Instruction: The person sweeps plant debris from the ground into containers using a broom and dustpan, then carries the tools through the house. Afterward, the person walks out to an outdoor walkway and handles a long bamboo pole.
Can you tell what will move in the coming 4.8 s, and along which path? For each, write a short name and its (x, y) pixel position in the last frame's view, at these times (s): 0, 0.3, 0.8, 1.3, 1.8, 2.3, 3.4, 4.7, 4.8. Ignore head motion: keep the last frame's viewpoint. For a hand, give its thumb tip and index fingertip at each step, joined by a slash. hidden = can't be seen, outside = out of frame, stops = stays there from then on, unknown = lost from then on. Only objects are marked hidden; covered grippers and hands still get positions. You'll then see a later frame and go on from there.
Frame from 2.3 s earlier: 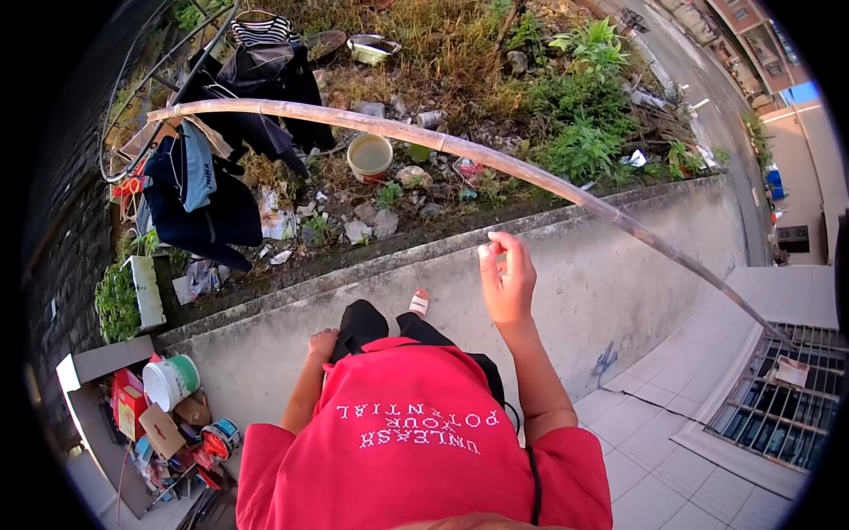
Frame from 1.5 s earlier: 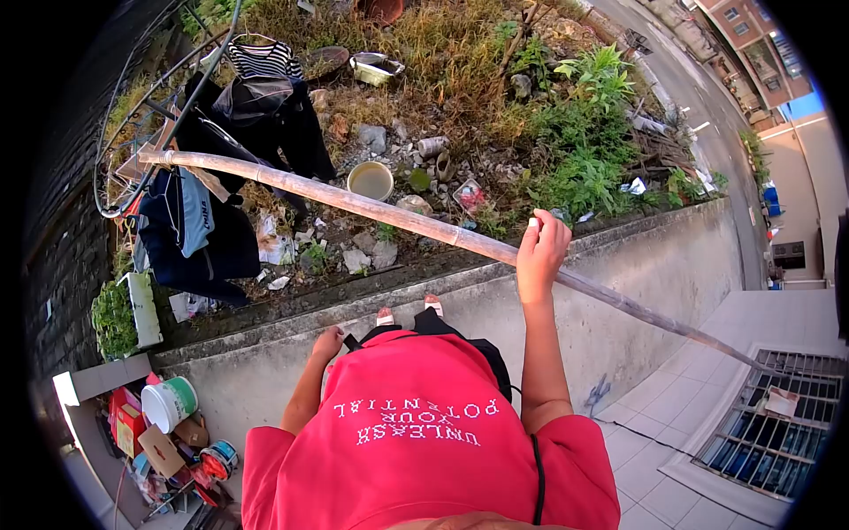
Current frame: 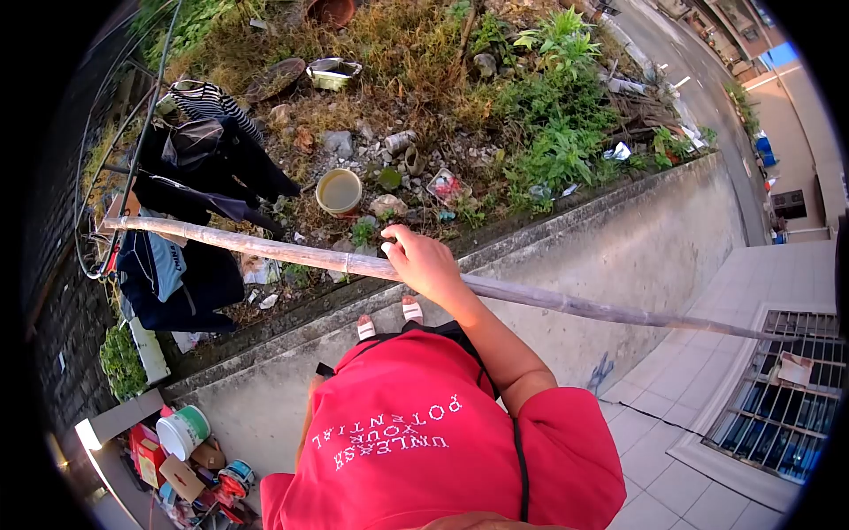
long bamboo pole: (431, 277) (424, 275) (393, 267) (396, 265) (402, 264) (404, 262) (193, 182) stops
left hand: (332, 381)/(327, 380) (333, 383)/(328, 382) (336, 384)/(332, 381) (337, 385)/(334, 379) (335, 384)/(334, 379) (336, 381)/(333, 374) (364, 306)/(371, 299) (255, 441)/(260, 434) (254, 448)/(258, 441)
right hand: (391, 248)/(392, 235) (389, 249)/(390, 235) (382, 251)/(384, 236) (381, 251)/(384, 234) (383, 249)/(388, 231) (384, 248)/(389, 228) (381, 331)/(381, 321) (228, 447)/(246, 448) (220, 457)/(236, 456)

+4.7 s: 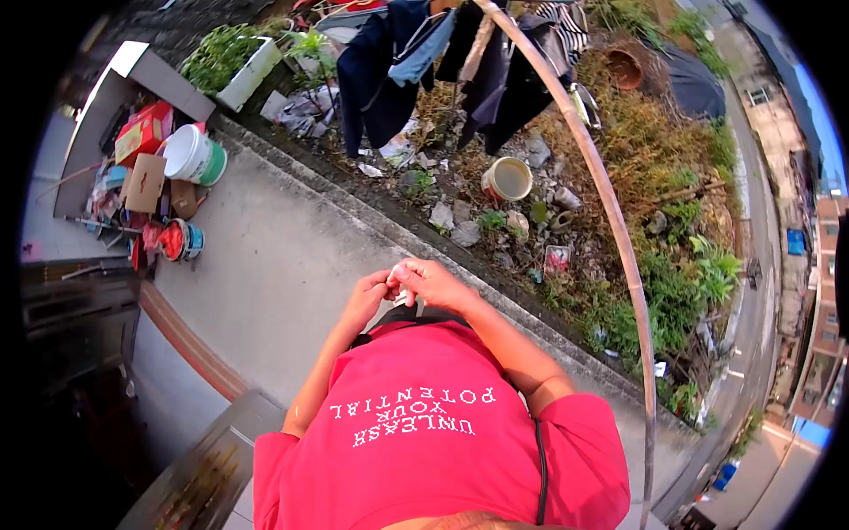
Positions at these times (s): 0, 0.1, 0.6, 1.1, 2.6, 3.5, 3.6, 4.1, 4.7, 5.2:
left hand: (389, 283)/(400, 284) (366, 283)/(374, 281) (317, 228)/(319, 218) (271, 174)/(274, 171) (156, 99)/(158, 99) (162, 81)/(167, 78) (161, 81)/(167, 78) (156, 78)/(161, 78) (156, 117)/(159, 119) (157, 132)/(160, 134)
right hand: (397, 267)/(396, 284) (363, 259)/(368, 276) (218, 282)/(236, 276) (161, 230)/(182, 227) (99, 134)/(108, 134) (120, 83)/(126, 83) (120, 81)/(127, 80) (123, 75)/(128, 76) (198, 113)/(203, 114) (180, 153)/(184, 157)

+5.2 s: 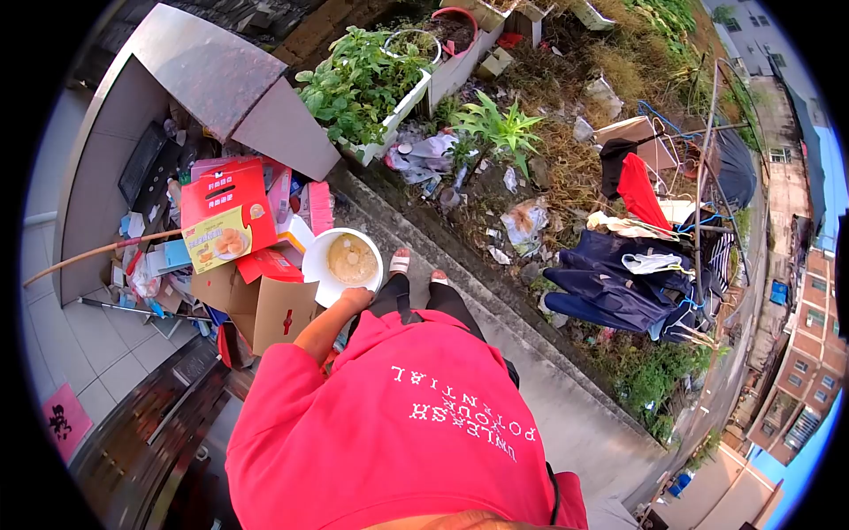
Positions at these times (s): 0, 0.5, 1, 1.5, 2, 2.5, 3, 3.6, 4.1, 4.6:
left hand: (367, 304)/(367, 301) (362, 296)/(364, 294) (397, 321)/(394, 316) (432, 335)/(428, 330) (480, 341)/(477, 337) (535, 379)/(531, 375) (528, 387)/(525, 382) (492, 447)/(491, 445) (461, 478)/(460, 475) (439, 510)/(438, 509)
right hand: (495, 394)/(496, 395) (486, 395)/(487, 396) (485, 412)/(484, 412) (463, 447)/(460, 447) (448, 455)/(444, 454) (445, 453)/(439, 451) (428, 452)/(422, 448) (368, 445)/(361, 439) (375, 456)/(372, 450) (381, 481)/(379, 475)

